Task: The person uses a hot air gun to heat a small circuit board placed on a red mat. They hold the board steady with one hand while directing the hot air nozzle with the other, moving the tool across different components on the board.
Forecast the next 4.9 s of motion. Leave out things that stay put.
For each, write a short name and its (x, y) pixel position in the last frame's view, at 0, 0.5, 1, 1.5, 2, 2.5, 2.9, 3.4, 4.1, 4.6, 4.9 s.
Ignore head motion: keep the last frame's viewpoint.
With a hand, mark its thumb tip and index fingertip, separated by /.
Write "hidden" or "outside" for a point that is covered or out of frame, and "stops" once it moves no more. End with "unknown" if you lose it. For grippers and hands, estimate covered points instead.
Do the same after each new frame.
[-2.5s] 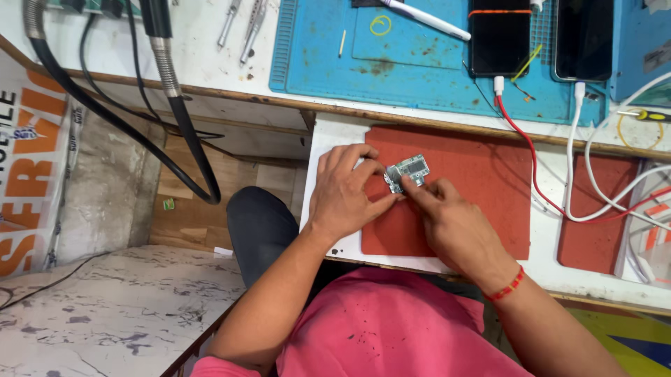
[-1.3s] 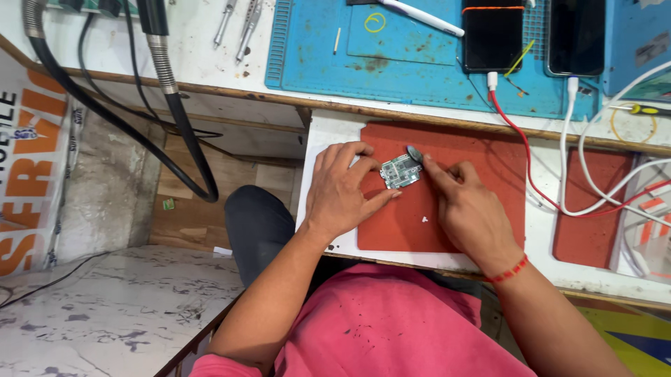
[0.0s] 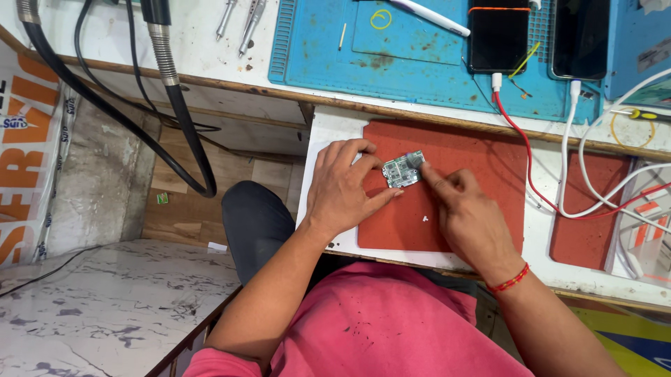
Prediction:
small green circuit board: (403, 170) (401, 173) (402, 173) (402, 171) (401, 170) (400, 170) (398, 170) (406, 170) (428, 172) stops
purple and teal toothbrush: (418, 163) (418, 160) (414, 161) (406, 165) (404, 167) (402, 167) (408, 194) (395, 173) (405, 175) (424, 165) (425, 155)
left hand: (397, 194)/(378, 169) (396, 195)/(378, 170) (395, 195)/(378, 170) (393, 194)/(379, 168) (395, 195)/(380, 168) (393, 194)/(378, 167) (393, 196)/(378, 163) (392, 194)/(378, 161) (482, 347)/(476, 327) outside/(486, 361) (418, 202)/(397, 159)
right hand: (445, 199)/(424, 167) (441, 194)/(425, 164) (440, 199)/(421, 163) (433, 208)/(416, 168) (428, 203)/(410, 170) (429, 204)/(410, 169) (444, 237)/(416, 195) (436, 212)/(404, 172) (432, 210)/(414, 182) (445, 198)/(429, 168) (448, 191)/(435, 159)

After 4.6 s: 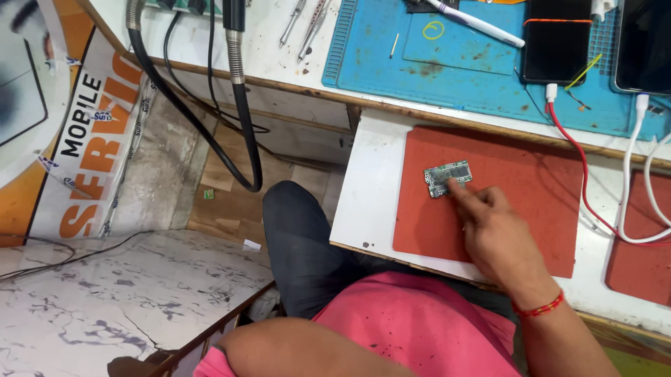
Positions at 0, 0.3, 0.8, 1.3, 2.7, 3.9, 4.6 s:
small green circuit board: (448, 177) (448, 177) (427, 186) (426, 183) (425, 184) (428, 187) (434, 187)
purple and teal toothbrush: (445, 180) (447, 171) (437, 176) (435, 195) (439, 182) (447, 173) (444, 184)
left hand: outside/(489, 364) (435, 214)/(417, 173) (421, 210)/(408, 180) (419, 209)/(409, 173) (421, 211)/(403, 180) stops
right hand: (465, 213)/(449, 183) (469, 207)/(457, 175) (461, 215)/(445, 181) (464, 232)/(441, 195) (467, 224)/(446, 186) (466, 206)/(456, 176) (469, 223)/(450, 189)

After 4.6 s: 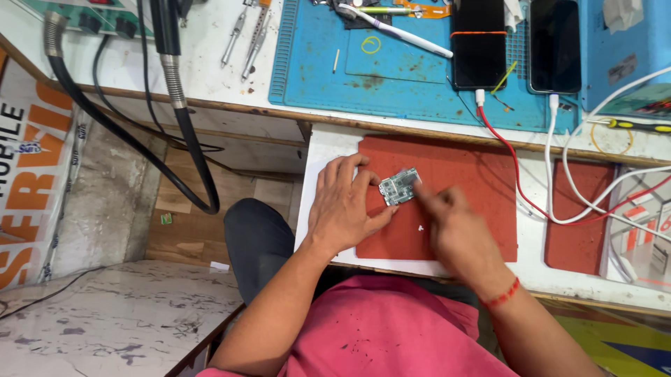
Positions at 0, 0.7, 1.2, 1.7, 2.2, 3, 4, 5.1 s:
purple and teal toothbrush: (411, 180) (409, 167) (415, 167) (415, 175) (395, 175) (409, 179) (402, 184) (419, 173)
right hand: (437, 216)/(417, 185) (434, 200)/(417, 168) (433, 196)/(421, 170) (442, 212)/(424, 178) (430, 212)/(406, 177) (436, 216)/(416, 179) (424, 224)/(409, 188) (455, 211)/(428, 174)

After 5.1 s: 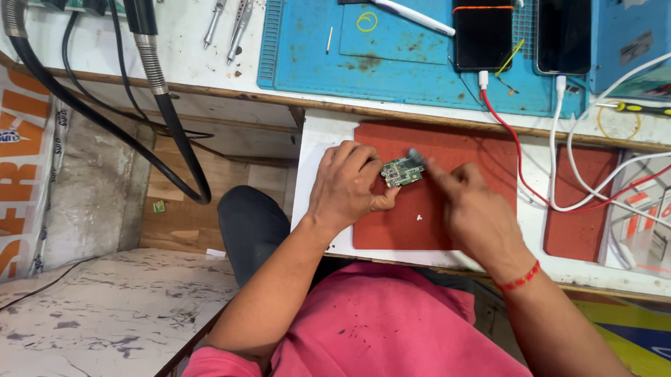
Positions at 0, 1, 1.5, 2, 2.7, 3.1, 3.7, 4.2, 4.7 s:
purple and teal toothbrush: (419, 159) (415, 163) (398, 171) (399, 166) (400, 172) (419, 168) (402, 164) (395, 178) (396, 177)
right hand: (456, 198)/(428, 160) (445, 202)/(421, 166) (429, 207)/(406, 172) (426, 207)/(408, 169) (428, 207)/(406, 177) (447, 200)/(425, 170) (426, 200)/(412, 170) (427, 213)/(402, 180) (432, 216)/(403, 176)

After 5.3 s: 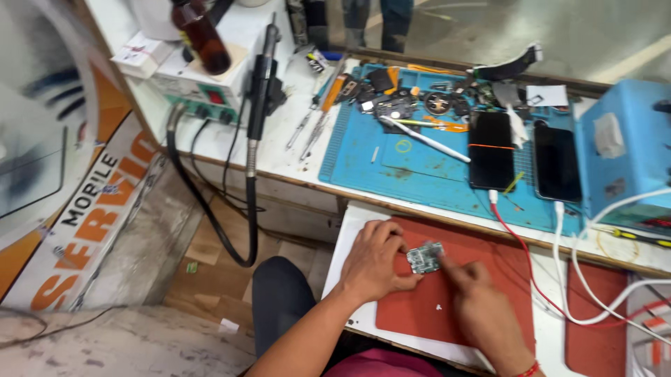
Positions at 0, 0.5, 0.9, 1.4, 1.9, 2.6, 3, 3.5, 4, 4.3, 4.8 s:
purple and teal toothbrush: (436, 254) (426, 260) (424, 253) (419, 248) (424, 258) (423, 250) (439, 243) (428, 248) (417, 254) (427, 252) (504, 264)
left hand: (416, 280)/(401, 253) (414, 277)/(401, 250) (416, 272)/(405, 244) (411, 267)/(401, 241) (411, 267)/(399, 240) (413, 270)/(402, 243) (414, 270)/(401, 245) (412, 268)/(401, 242) (412, 267)/(402, 236) (413, 265)/(402, 239) (313, 180)/(279, 154)
right hand: (461, 288)/(443, 256) (451, 291)/(434, 258) (446, 288)/(432, 254) (442, 285)/(425, 250) (453, 299)/(430, 261) (442, 286)/(428, 255) (461, 280)/(446, 246) (448, 280)/(434, 250) (449, 295)/(424, 258) (454, 290)/(436, 258) (510, 278)/(509, 267)

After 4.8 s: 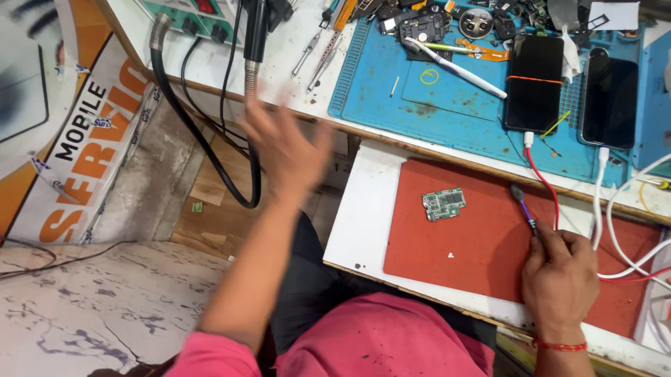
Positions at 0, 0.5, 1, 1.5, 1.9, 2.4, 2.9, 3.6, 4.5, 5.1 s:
small green circuit board: (443, 203) (443, 203) (443, 203) (443, 203) (443, 203) (443, 203) (443, 203) (435, 205) (436, 212) (427, 211)
black hot air gun with hose: (257, 25) (285, 23) (427, 230) (396, 213) (405, 214) (389, 206) (380, 207) (376, 200) (380, 211) (370, 218)
left hand: (325, 119)/(286, 85) (291, 47)/(275, 34) (395, 292)/(377, 278) (398, 203)/(399, 196) (401, 206)/(403, 196) (380, 193)/(384, 187) (391, 204)/(390, 192) (389, 192)/(386, 183) (394, 201)/(390, 193) (375, 198)/(374, 193)
right hand: (537, 240)/(537, 228) (522, 240)/(539, 222) (436, 245)/(449, 226) (475, 216)/(474, 183) (475, 253)/(480, 218) (469, 361)/(460, 331) (462, 209)/(464, 183) (456, 209)/(455, 187) (456, 216)/(450, 192) (447, 214)/(442, 192)

